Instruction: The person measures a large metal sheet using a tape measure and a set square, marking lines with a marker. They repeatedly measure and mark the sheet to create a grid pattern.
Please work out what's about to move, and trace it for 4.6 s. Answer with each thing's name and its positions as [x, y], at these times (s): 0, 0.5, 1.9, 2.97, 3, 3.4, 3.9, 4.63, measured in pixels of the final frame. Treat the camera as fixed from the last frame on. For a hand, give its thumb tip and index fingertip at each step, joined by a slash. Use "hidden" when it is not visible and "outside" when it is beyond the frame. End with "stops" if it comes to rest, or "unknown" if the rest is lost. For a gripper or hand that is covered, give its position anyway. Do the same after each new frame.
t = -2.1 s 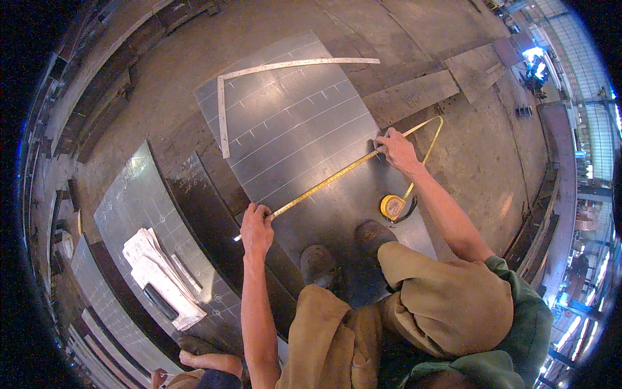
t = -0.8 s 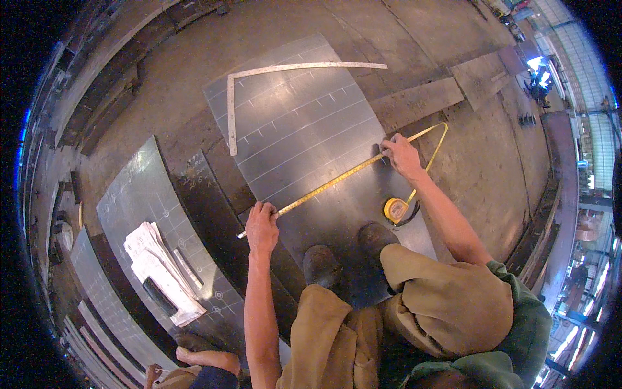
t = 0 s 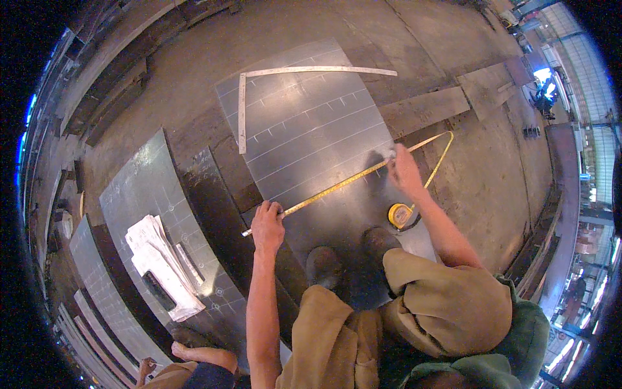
small white chalk marker: [392, 155] [309, 206] hidden [392, 191] [393, 191] [312, 213] [301, 216] [301, 216]
right hand: [387, 163]/[389, 148] [310, 211]/[312, 205] [314, 222]/[318, 219] [397, 201]/[392, 188] [392, 199]/[387, 187] [314, 216]/[315, 212] [302, 217]/[304, 214] [300, 222]/[300, 215]

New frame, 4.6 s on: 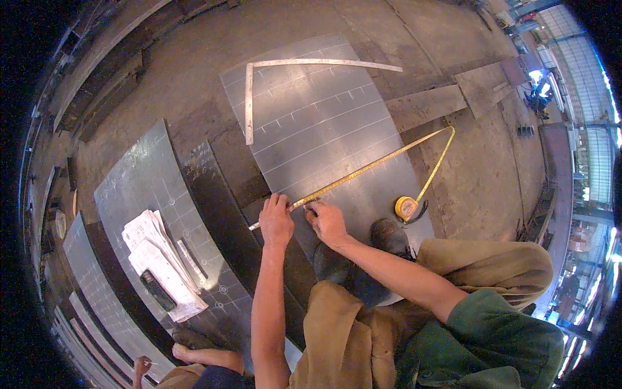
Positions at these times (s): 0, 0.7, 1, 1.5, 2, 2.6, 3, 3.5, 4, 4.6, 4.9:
yellow tape measure: [405, 207] [406, 207] [406, 207] [405, 208] [405, 208] [406, 208] [404, 206] [402, 206] [407, 206] [397, 208] [429, 246]
small white chalk marker: [309, 209] [306, 207] [306, 207] [303, 210] [350, 246] [450, 173] hidden hidden hidden hidden hidden
left hand: [287, 207]/[286, 202] [287, 208]/[286, 203] [288, 208]/[287, 202] [288, 207]/[286, 202] [287, 207]/[285, 204] [287, 207]/[286, 204] [285, 206]/[283, 204] [281, 206]/[279, 203] [267, 209]/[266, 206] [308, 202]/[304, 182] [306, 202]/[301, 186]
right hand: [307, 215]/[307, 208] [305, 212]/[306, 208] [306, 213]/[305, 207] [305, 213]/[303, 207] [345, 252]/[345, 246] [456, 179]/[449, 169] [403, 214]/[413, 195] [393, 218]/[409, 196] [401, 224]/[404, 199] [405, 226]/[394, 204] [424, 258]/[433, 237]

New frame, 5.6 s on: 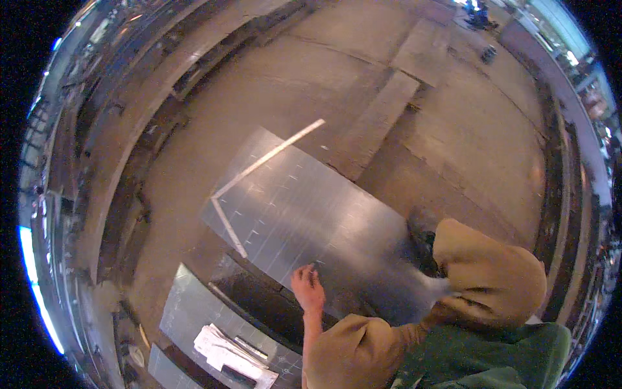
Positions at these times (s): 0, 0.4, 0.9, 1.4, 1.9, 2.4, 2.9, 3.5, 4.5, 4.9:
L-shaped metal set square: [249, 170] [249, 170] [242, 174] [251, 175] [251, 183] [251, 185] [258, 188] [341, 158] [363, 208] [314, 228]
small white chalk marker: hidden [425, 151] [367, 138] [315, 131] [318, 144] hidden hidden hidden hidden hidden
left hand: [314, 272]/[311, 265] [336, 290]/[332, 286] [376, 231]/[372, 227] [357, 191]/[353, 189] [262, 256]/[259, 254] [245, 248]/[239, 250] [253, 233]/[254, 250] [391, 208]/[404, 220] [415, 223]/[420, 234] [377, 240]/[383, 248]
right hand: [468, 297]/[469, 285] [421, 164]/[426, 160] [309, 132]/[308, 127] [315, 136]/[317, 132] [315, 151]/[319, 146] [307, 147]/[310, 148] [300, 106]/[306, 110] [354, 90]/[347, 92] [302, 132]/[289, 133] [251, 161]/[242, 166]

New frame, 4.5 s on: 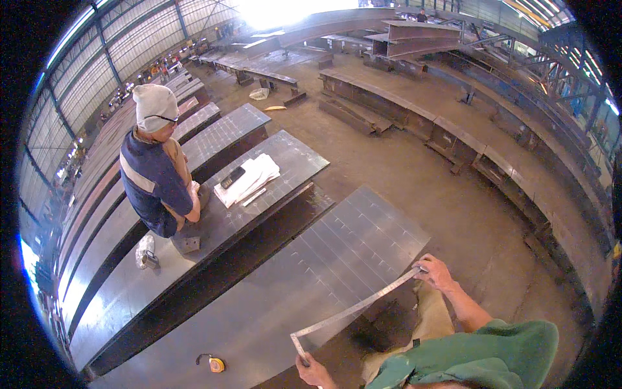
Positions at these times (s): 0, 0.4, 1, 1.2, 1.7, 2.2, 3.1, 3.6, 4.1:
L-shaped metal set square: [339, 316] [336, 273] [314, 250] [310, 251] [310, 252] [311, 252] [314, 247] [310, 249] [309, 251]
left hand: [310, 354]/[299, 357] [309, 321]/[300, 325] [293, 292]/[284, 296] [291, 281]/[283, 283] [287, 279]/[282, 276] stops
right hand: [415, 277]/[416, 266] [399, 234]/[396, 226] [362, 209]/[358, 206] [362, 212]/[357, 210] stops

